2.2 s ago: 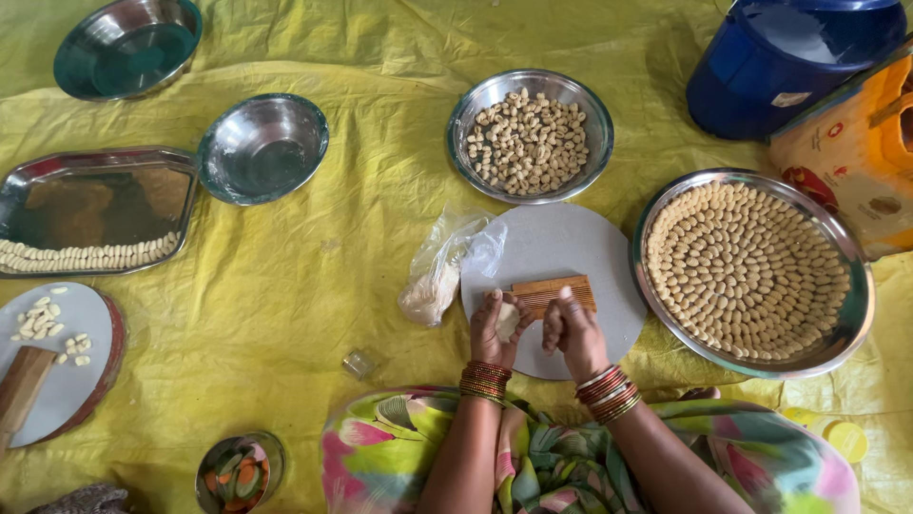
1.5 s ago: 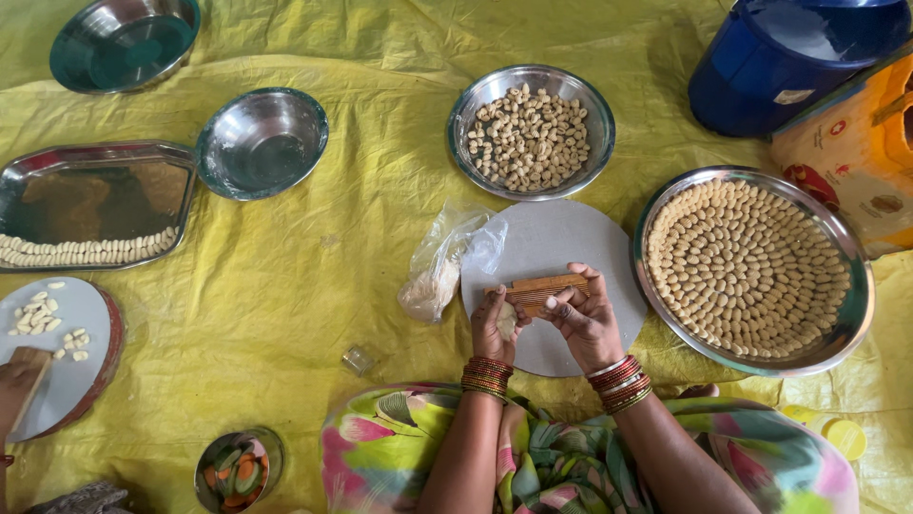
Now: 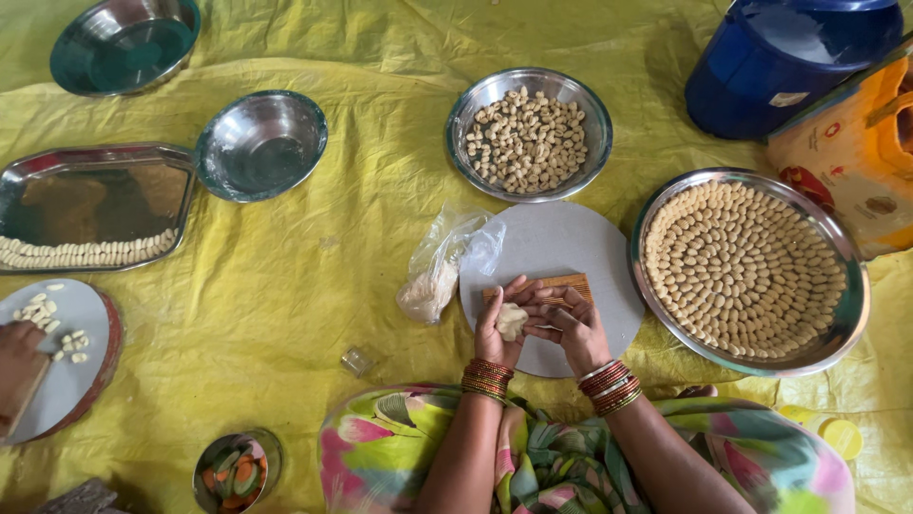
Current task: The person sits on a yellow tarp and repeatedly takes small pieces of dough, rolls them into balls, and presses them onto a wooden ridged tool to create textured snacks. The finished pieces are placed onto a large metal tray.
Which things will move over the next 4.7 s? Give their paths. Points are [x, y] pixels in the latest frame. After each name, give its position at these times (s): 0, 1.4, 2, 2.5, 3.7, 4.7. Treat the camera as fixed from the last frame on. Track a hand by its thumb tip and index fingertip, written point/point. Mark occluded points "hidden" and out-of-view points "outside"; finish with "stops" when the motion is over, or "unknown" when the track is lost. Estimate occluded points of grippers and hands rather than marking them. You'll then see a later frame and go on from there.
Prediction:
lump of pale dough: [511, 321] [511, 322] [514, 324] [610, 329] hidden [613, 306]
left hand: [495, 290]/[524, 277] [497, 292]/[524, 281] [491, 292]/[528, 286] [649, 312]/[567, 263] [731, 380]/[649, 287] [650, 295]/[571, 245]
right hand: [548, 308]/[540, 296] [541, 317]/[532, 299] [555, 304]/[550, 294] [627, 287]/[567, 262] [659, 288]/[590, 259] [714, 287]/[621, 246]

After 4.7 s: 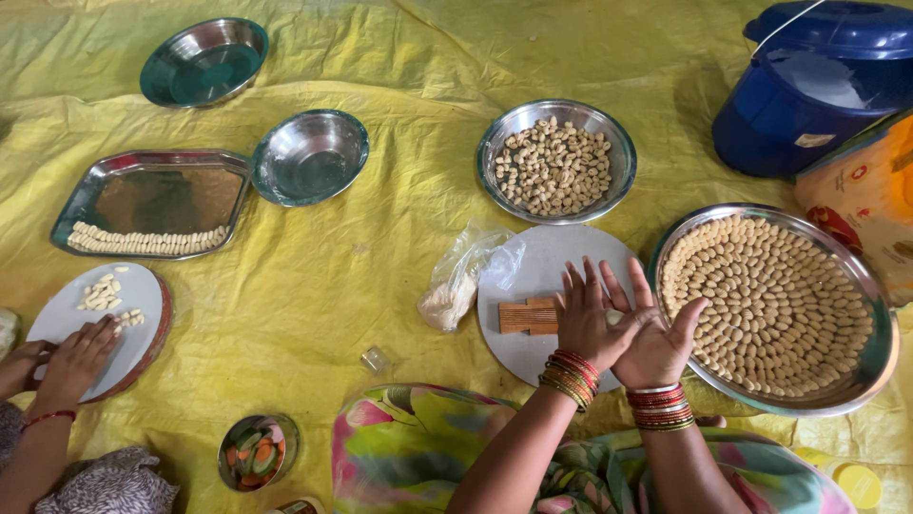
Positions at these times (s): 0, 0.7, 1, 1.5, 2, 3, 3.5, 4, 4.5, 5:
lump of pale dough: [616, 318] [619, 322] [620, 324] [622, 327] hidden hidden hidden hidden [587, 299] [518, 329]
left hand: [654, 311]/[581, 260] [727, 376]/[650, 290] [714, 322]/[644, 249] [636, 279]/[581, 234] [659, 344]/[654, 294] [662, 283]/[612, 231] [617, 273]/[588, 226] [609, 324]/[588, 277] [586, 363]/[553, 295] [507, 295]/[529, 302]
right hand: [709, 300]/[626, 261] [686, 311]/[619, 271] [697, 304]/[646, 253] [647, 308]/[604, 278] [699, 305]/[637, 266] [634, 304]/[608, 282] [635, 308]/[595, 300] [595, 322]/[593, 318] [606, 297]/[602, 268] [537, 335]/[535, 313]

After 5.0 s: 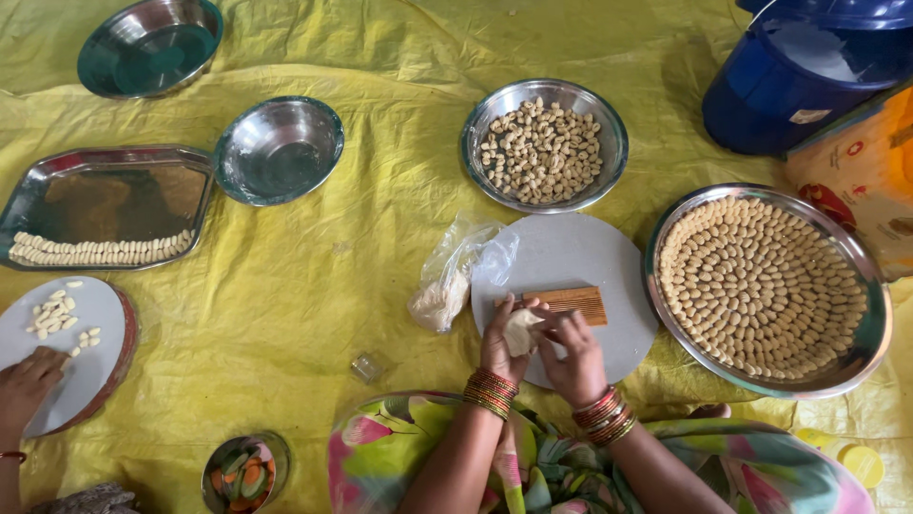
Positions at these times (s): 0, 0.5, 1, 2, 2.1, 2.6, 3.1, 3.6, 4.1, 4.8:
lump of pale dough: [519, 331] [510, 334] [534, 332] [587, 327] [590, 333] [556, 316] [586, 327] [587, 321] [602, 332] [512, 327]
clear plastic bag of dough: [449, 284] [449, 284] [449, 284] [457, 279] [456, 280] [422, 280] [428, 292] stops
left hand: [506, 296]/[528, 302] [496, 290]/[507, 325] [579, 346]/[569, 295] [471, 301]/[441, 273] [466, 300]/[442, 273] [427, 296]/[400, 301] [534, 308]/[535, 304] [528, 315]/[535, 317] [536, 324]/[564, 339] [492, 299]/[515, 308]
right hand: [540, 337]/[537, 315] [567, 317]/[565, 303] [605, 309]/[567, 286] [578, 314]/[577, 318] [580, 311]/[583, 324] [576, 309]/[564, 285] [595, 308]/[583, 298] [573, 312]/[573, 299] [584, 307]/[584, 330] [505, 380]/[504, 347]

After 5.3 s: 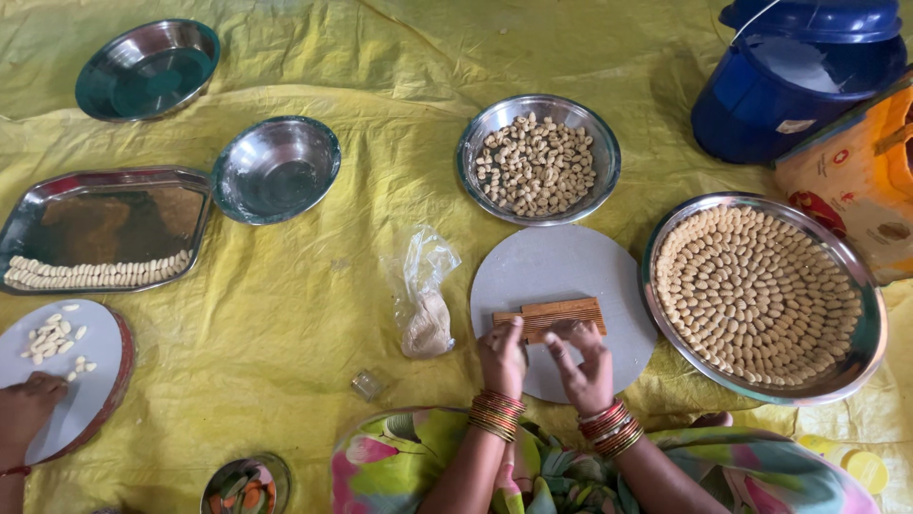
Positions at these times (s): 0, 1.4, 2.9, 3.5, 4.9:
lump of pale dough: hidden [571, 355] [523, 369] [563, 342] [589, 338]
left hand: [515, 315]/[513, 344] [542, 344]/[514, 286] [507, 310]/[508, 349] [570, 341]/[559, 304] [533, 334]/[548, 304]
right hand: [550, 337]/[546, 337] [568, 329]/[555, 330] [558, 330]/[556, 319] [593, 317]/[555, 314] [610, 310]/[606, 317]

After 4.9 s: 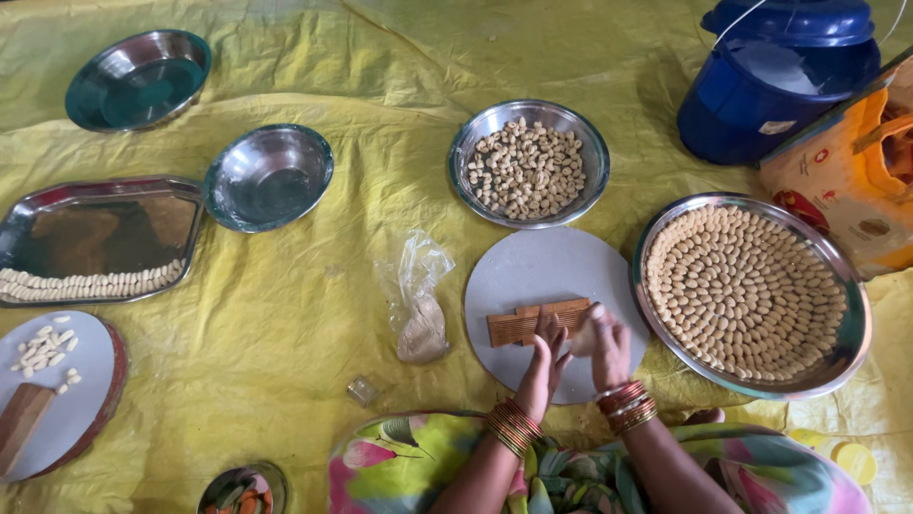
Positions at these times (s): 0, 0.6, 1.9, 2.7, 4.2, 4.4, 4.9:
lump of pale dough: [582, 338] [515, 348] hidden hidden [518, 351] [518, 361] [522, 373]
left hand: [527, 334]/[541, 305] [501, 312]/[510, 332] [562, 349]/[560, 309] [556, 358]/[545, 312] [480, 318]/[520, 315] [500, 314]/[516, 335] [506, 317]/[508, 344]
right hand: [601, 310]/[598, 317] [529, 356]/[530, 334] [579, 331]/[568, 299] [561, 355]/[531, 342] [532, 357]/[525, 333] [541, 353]/[536, 333] [538, 366]/[541, 336]

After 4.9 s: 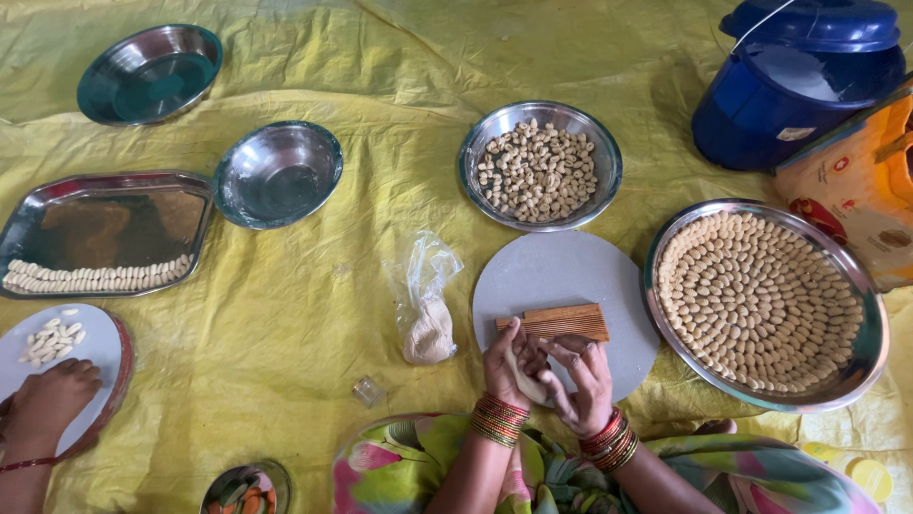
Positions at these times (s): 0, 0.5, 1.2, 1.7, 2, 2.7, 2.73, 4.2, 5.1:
lump of pale dough: [526, 377] [544, 377] [597, 370] [531, 344] [524, 351] [514, 366] [514, 366] [547, 345] [526, 353]
left hand: [511, 320]/[513, 347] [525, 339]/[550, 312] [531, 338]/[595, 329] [502, 325]/[538, 313] [498, 322]/[539, 317] [501, 318]/[505, 341] [498, 319]/[504, 342] [503, 323]/[556, 317] [515, 322]/[544, 329]
right hand: [543, 371]/[546, 340] [528, 398]/[532, 339] [615, 337]/[601, 365] [551, 357]/[540, 334] [530, 371]/[528, 351] [554, 351]/[552, 337] [552, 352]/[552, 336] [539, 368]/[551, 323] [534, 375]/[529, 357]

